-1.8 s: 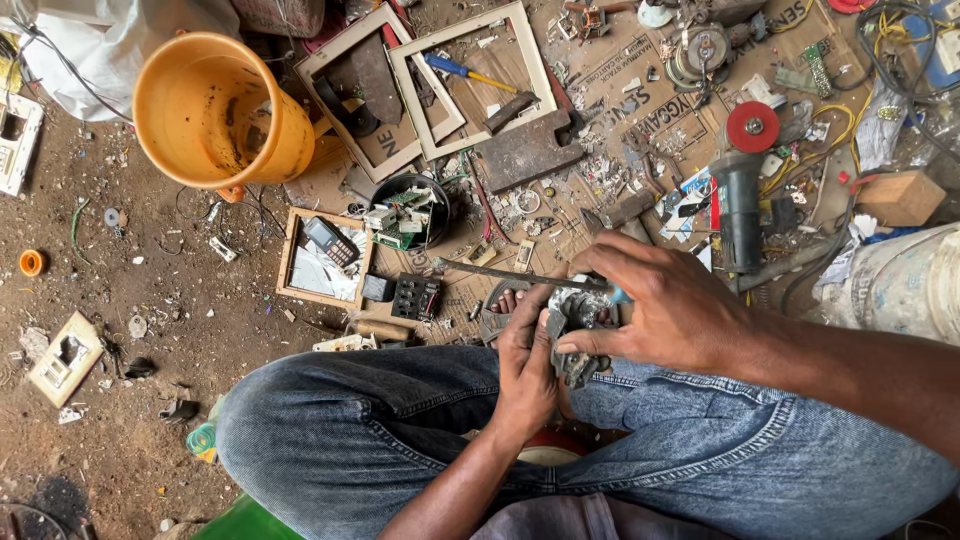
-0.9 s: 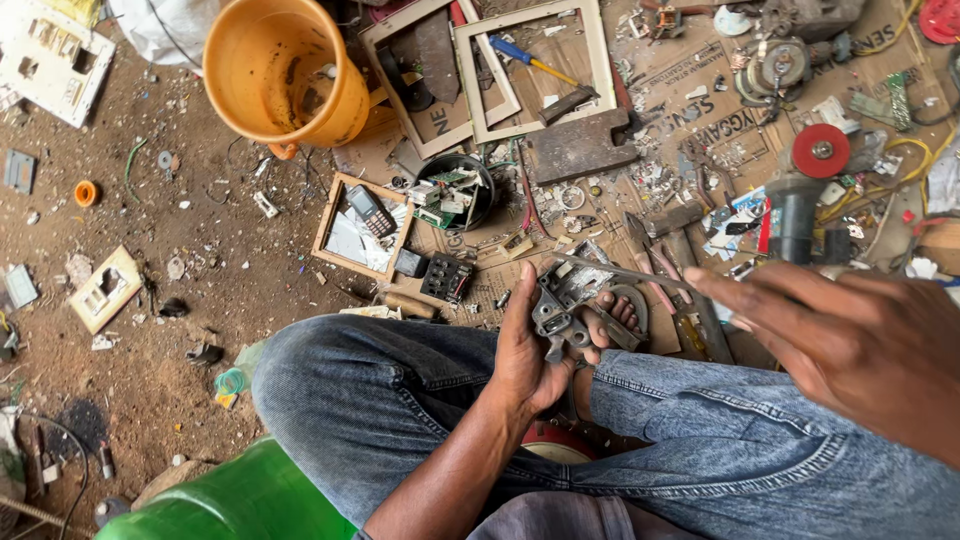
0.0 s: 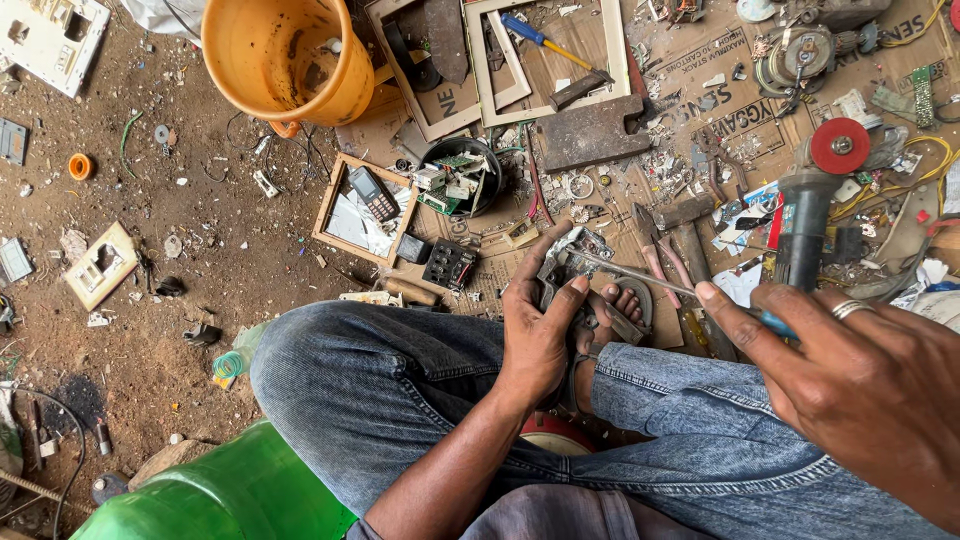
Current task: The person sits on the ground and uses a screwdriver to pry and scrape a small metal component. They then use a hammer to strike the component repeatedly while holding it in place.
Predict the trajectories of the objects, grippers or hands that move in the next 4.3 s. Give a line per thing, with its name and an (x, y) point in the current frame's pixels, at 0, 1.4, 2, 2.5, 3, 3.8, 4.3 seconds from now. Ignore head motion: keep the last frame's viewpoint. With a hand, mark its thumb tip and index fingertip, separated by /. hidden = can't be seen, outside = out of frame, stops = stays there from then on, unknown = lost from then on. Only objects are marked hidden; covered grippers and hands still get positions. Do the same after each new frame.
small grey metal component: (571, 278) (580, 284) (587, 290) (573, 281) (574, 278) (592, 290) (574, 281)
long screwdriver with teal handle: (698, 295) (709, 296) (711, 299) (703, 290) (710, 288) (716, 287) (708, 279)
left hand: (585, 278)/(571, 222) (579, 293)/(585, 240) (582, 304)/(586, 250) (568, 294)/(587, 242) (569, 293)/(583, 240) (584, 310)/(606, 256) (561, 288)/(581, 245)
right hand: (772, 366)/(704, 296) (773, 348)/(718, 301) (751, 316)/(726, 290) (749, 311)/(732, 294) (753, 316)/(745, 287) (764, 306)/(748, 292) (736, 311)/(734, 278)

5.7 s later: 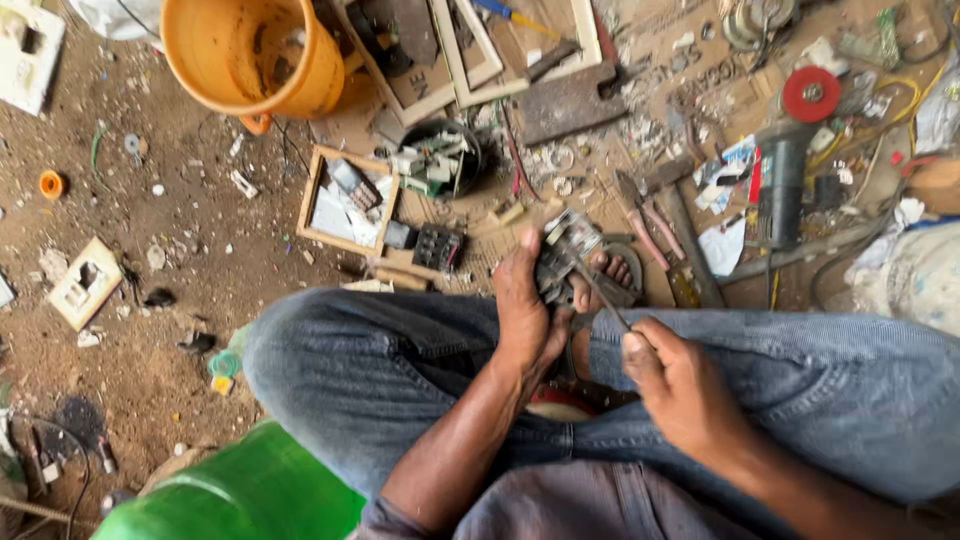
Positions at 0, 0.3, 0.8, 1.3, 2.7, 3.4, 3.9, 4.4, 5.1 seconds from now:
small grey metal component: (564, 255) (567, 259) (592, 291) (543, 254) (556, 256) (546, 262) (554, 245) (550, 258) (568, 250)
long screwdriver with teal handle: (615, 312) (603, 314) (667, 286) (613, 312) (620, 311) (608, 321) (617, 308) (605, 327) (614, 305)
left hand: (527, 235)/(563, 215) (538, 236)/(570, 216) (557, 259)/(569, 262) (511, 237)/(546, 218) (528, 232)/(559, 231) (520, 242)/(555, 239) (539, 240)/(553, 231) (517, 239)/(552, 249) (556, 250)/(560, 212)
right hand: (629, 340)/(636, 358) (613, 346)/(609, 368) (665, 301)/(653, 307) (640, 362)/(632, 307) (633, 337)/(632, 314) (623, 350)/(599, 345) (623, 333)/(621, 309) (615, 342)/(594, 347) (619, 316)/(619, 329)

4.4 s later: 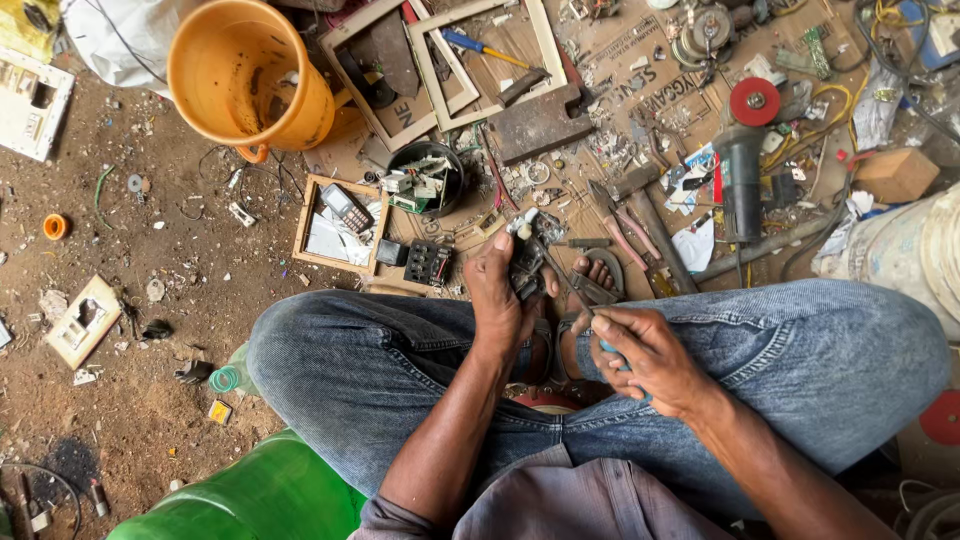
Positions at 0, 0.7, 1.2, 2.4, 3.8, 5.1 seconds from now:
small grey metal component: (531, 247) (547, 242) (545, 250) (624, 275) (610, 266) (542, 231)
long screwdriver with teal handle: (588, 310) (614, 284) (606, 314) (672, 172) (627, 159) (638, 196)
left hand: (499, 231)/(532, 241) (536, 240)/(538, 209) (516, 248)/(535, 206) (640, 290)/(630, 232) (595, 257)/(608, 231) (571, 248)/(515, 198)
right hand: (598, 323)/(579, 331) (600, 300)/(602, 315) (591, 309)/(609, 349) (657, 285)/(629, 223) (645, 276)/(622, 220) (704, 290)/(658, 248)

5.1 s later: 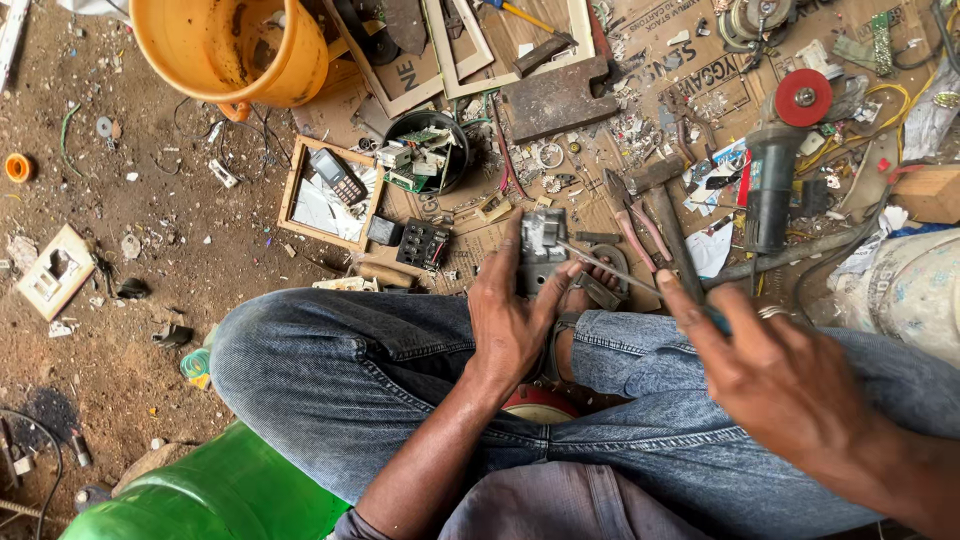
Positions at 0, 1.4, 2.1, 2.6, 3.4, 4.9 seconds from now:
small grey metal component: (543, 251) (546, 273) (541, 262) (562, 270) (580, 277) (595, 301)
long screwdriver with teal handle: (660, 293) (646, 319) (776, 210) (617, 256) stops
pink-handled cutting pliers: (631, 213) (631, 213) (631, 213) (631, 205) (788, 189) (725, 279)
left hand: (573, 273)/(515, 210) (581, 282)/(555, 253) (565, 279)/(540, 228) (542, 253)/(586, 262) (600, 309)/(565, 231) (600, 336)/(570, 255)
right hand: (715, 337)/(671, 284) (701, 370)/(647, 308) (803, 236)/(785, 220) (626, 235)/(637, 217) (792, 249)/(766, 216) (781, 309)/(750, 272)

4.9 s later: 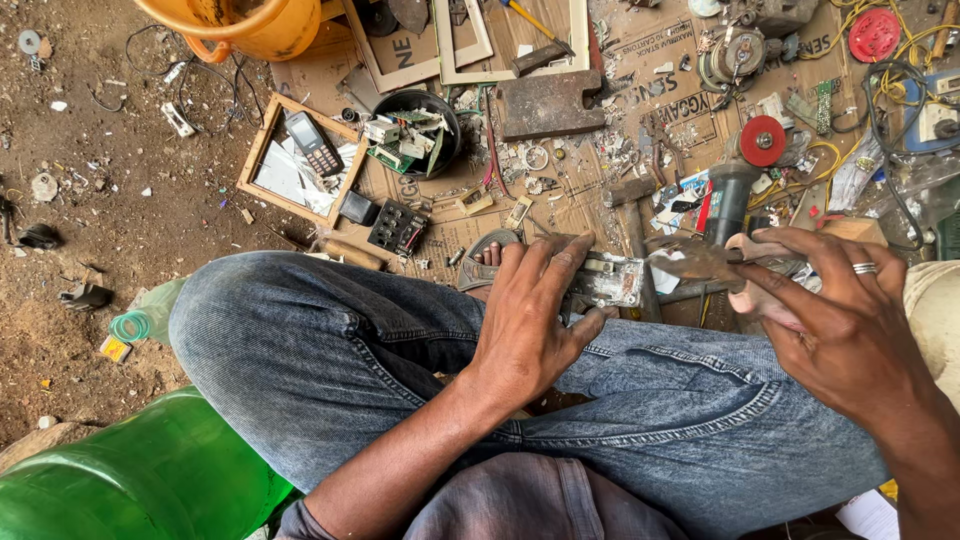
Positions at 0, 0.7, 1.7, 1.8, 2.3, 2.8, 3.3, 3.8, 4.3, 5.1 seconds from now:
small grey metal component: (603, 282) (583, 292) (583, 280) (583, 278) (592, 268) (551, 248) (552, 241) (549, 215) stops
long screwdriver with teal handle: (612, 246) (612, 246) (612, 246) (612, 246) (612, 246) (612, 246) (631, 220) (726, 172) (694, 183) (701, 153)
pink-handled cutting pliers: (735, 270) (699, 279) (737, 267) (742, 267) (757, 248) (649, 242) (697, 193) stops
left hand: (601, 318)/(587, 233) (596, 320)/(582, 238) (599, 304)/(568, 234) (599, 304)/(569, 232) (595, 295)/(581, 242) (539, 252)/(529, 234) (560, 264)/(545, 220) (555, 227)/(545, 196) stops
right hand: (758, 309)/(736, 272) (746, 304)/(716, 275) (700, 314)/(720, 309) (703, 309)/(726, 319) (731, 287)/(749, 278) (619, 276)/(629, 262) (600, 283)/(589, 247) (657, 271)/(653, 244) (635, 270)/(627, 243) (639, 232)/(618, 204)

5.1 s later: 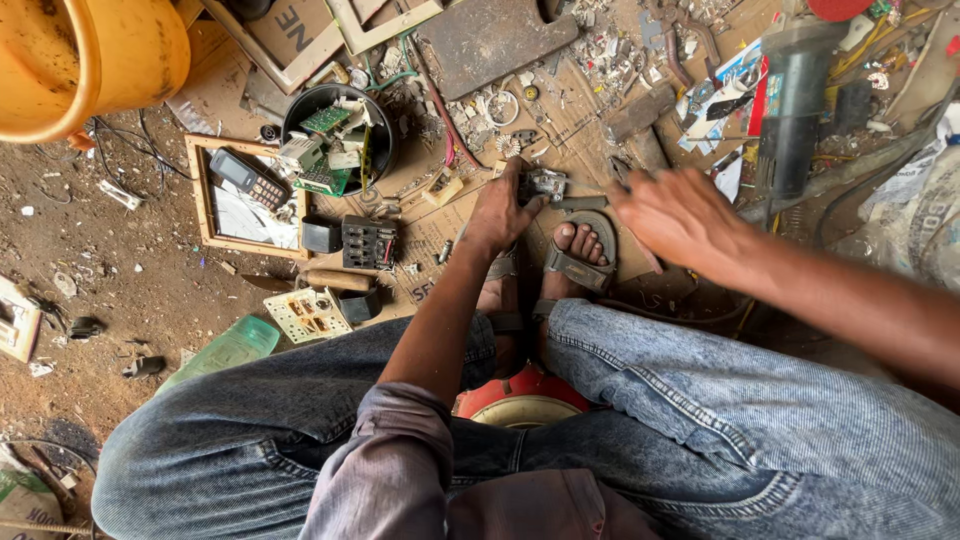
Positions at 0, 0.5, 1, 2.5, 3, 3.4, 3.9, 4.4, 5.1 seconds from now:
long screwdriver with teal handle: (630, 187) (620, 118) hidden hidden hidden hidden hidden (622, 189) hidden
left hand: (547, 198)/(524, 170) (537, 185)/(527, 159) (528, 184)/(522, 159) (529, 178)/(532, 157) (529, 188)/(534, 163) (535, 193)/(532, 167) (512, 217)/(534, 175) (532, 213)/(545, 160) (533, 200)/(548, 169)
right hand: (642, 198)/(607, 164) (612, 126)/(605, 115) (612, 174)/(618, 182) (599, 205)/(607, 211) unknown

